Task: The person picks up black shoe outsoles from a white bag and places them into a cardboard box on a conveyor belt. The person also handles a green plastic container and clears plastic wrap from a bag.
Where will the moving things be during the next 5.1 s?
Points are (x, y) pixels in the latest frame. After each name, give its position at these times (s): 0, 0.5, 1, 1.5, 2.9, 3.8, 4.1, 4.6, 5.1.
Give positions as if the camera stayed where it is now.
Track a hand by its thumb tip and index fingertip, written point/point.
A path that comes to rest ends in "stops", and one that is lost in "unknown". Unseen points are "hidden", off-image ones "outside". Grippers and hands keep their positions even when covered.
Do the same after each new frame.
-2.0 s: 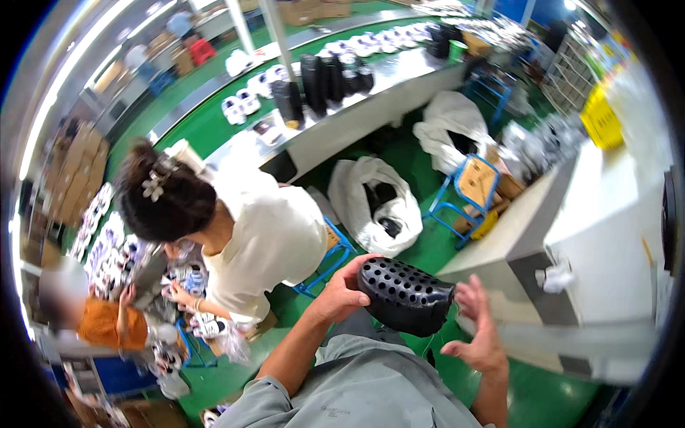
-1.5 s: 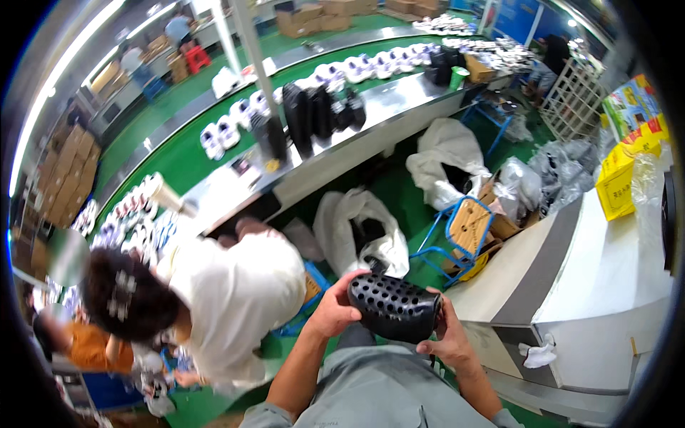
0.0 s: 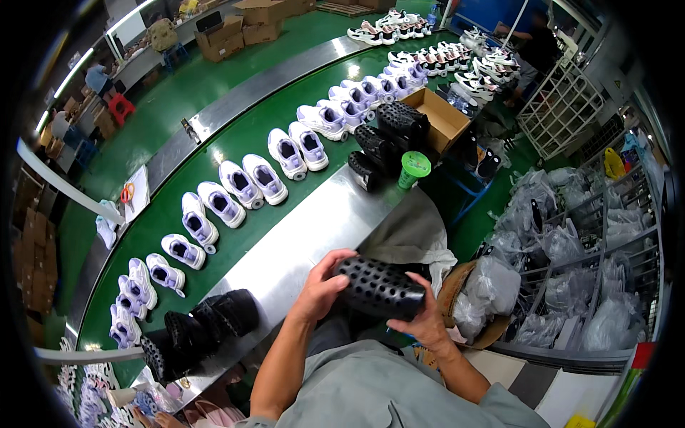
stack of black perforated shoe inserts: (379, 287) (415, 204) (440, 84) (419, 96) (413, 101) stops
left hand: (347, 282)/(355, 256) (397, 190)/(407, 182) (427, 70)/(425, 72) (405, 87)/(407, 88) (419, 143)/(410, 120) (361, 179)/(354, 177) (290, 300)/(289, 307) (255, 332)/(248, 346) (210, 372)/(192, 386)
right hand: (388, 329)/(408, 274) (426, 255)/(455, 211) (444, 111)/(460, 97) (419, 121)/(436, 106) (440, 133)/(450, 109) (410, 124)/(405, 113) (347, 175)/(313, 179) (246, 321)/(210, 327) (363, 240)/(360, 239)

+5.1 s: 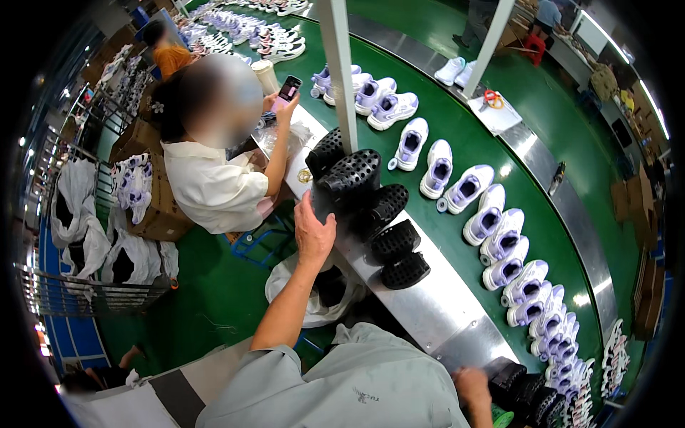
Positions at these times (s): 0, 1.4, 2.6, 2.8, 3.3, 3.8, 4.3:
left hand: (330, 218)/(310, 193) (313, 400)/(318, 403) (188, 306)/(190, 308) (175, 300)/(177, 302) (146, 272)/(147, 273) (136, 272)/(139, 275) (124, 262)/(128, 267)
right hand: (456, 378)/(457, 374) (276, 370)/(283, 362) (133, 254)/(138, 251) (112, 248)/(114, 239) (70, 211)/(69, 199) (60, 180)/(59, 170) (68, 177)/(63, 171)

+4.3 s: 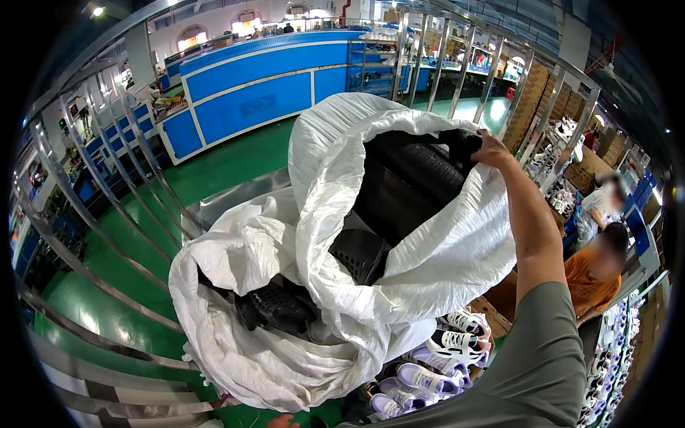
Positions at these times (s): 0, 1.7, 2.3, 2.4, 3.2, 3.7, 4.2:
stack of black perforated shoe inserts: (458, 147) (424, 156) (377, 253) (347, 275) (279, 346) (323, 353) (275, 411)
left hand: (299, 424)/(293, 418) (339, 300)/(336, 280) (337, 234)/(341, 215) (317, 245)/(335, 232) (243, 337)/(232, 315) (259, 355)/(271, 340) (222, 418)/(236, 397)
right hand: (473, 160)/(479, 131) (465, 169)/(459, 134) (393, 307)/(424, 253) (360, 354)/(392, 292) (333, 396)/(309, 314) (360, 372)/(342, 320) (313, 421)/(285, 372)

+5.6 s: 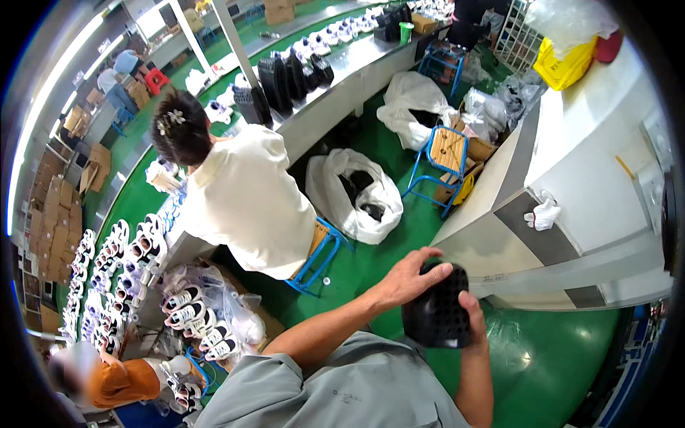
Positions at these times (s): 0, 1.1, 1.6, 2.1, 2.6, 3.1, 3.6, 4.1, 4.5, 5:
stack of black perforated shoe inserts: (437, 305) (371, 78) (301, 61) (239, 78) (240, 87) (241, 93) (239, 100) (244, 89) stops
left hand: (450, 273)/(436, 255) (383, 124)/(351, 97) (322, 98)/(287, 96) (254, 94)/(233, 111) (255, 102)/(235, 118) (263, 113)/(239, 122) (265, 122)/(239, 131) (265, 108)/(245, 119) stops
right hand: (466, 292)/(446, 280) (394, 74)/(381, 82) (322, 51)/(314, 63) (354, 68)/(353, 73) (367, 79)/(366, 84) (363, 77)/(363, 82) (303, 51)/(290, 46) (240, 86)/(231, 86) (245, 87)/(233, 88) (251, 81)/(232, 83)

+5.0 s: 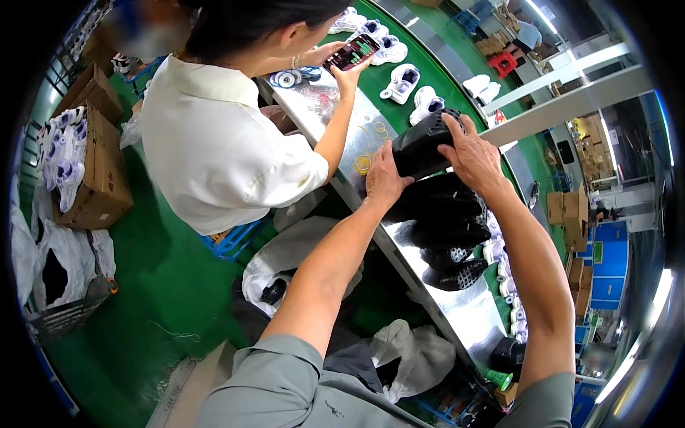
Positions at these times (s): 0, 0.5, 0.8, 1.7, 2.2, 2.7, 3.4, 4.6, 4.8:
stack of black perforated shoe inserts: (428, 143) (427, 144) (439, 133) (439, 133) (439, 133) (439, 133) (439, 133) (439, 133) hidden
right hand: (447, 153)/(447, 118) (483, 186)/(495, 141) (443, 321)/(453, 300) (376, 383)/(381, 374) (419, 391)/(417, 384) (556, 425)/(565, 416) (502, 377)/(494, 371) (581, 399)/(588, 396) (585, 391)/(593, 386)

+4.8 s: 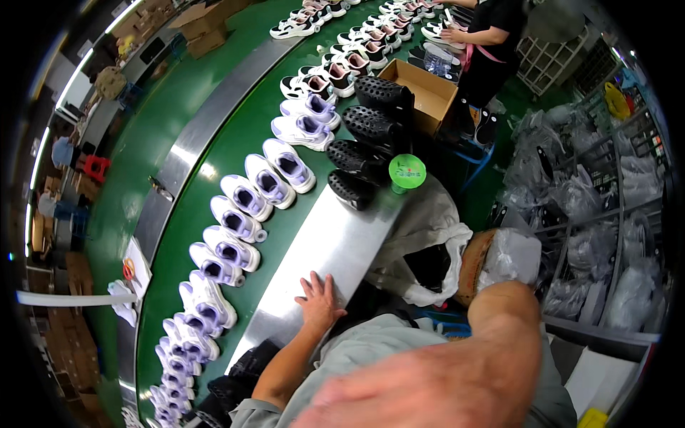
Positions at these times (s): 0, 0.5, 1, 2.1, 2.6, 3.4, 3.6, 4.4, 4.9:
green plastic drink cup: (406, 173) (406, 173) (406, 173) (407, 243) (359, 264) (334, 242) (341, 231) stops
plastic-wrapped drinking straw: hidden hidden hidden (421, 157) (414, 160) (426, 221) (401, 281) (475, 300) (491, 287)
left hand: (346, 315)/(331, 277) (315, 201)/(319, 184) (315, 168)/(317, 156) (408, 268)/(398, 233) (377, 283)/(353, 257) (344, 270)/(337, 256) (382, 258)/(388, 260) (438, 315)/(435, 328) (453, 311)/(449, 323)
right hand: outside (452, 306)/(451, 290) (462, 351)/(460, 348) (399, 261)/(414, 217) (409, 181)/(420, 179) (427, 263)/(421, 258) (413, 310)/(408, 307) (468, 288)/(454, 288) (477, 292)/(459, 298)

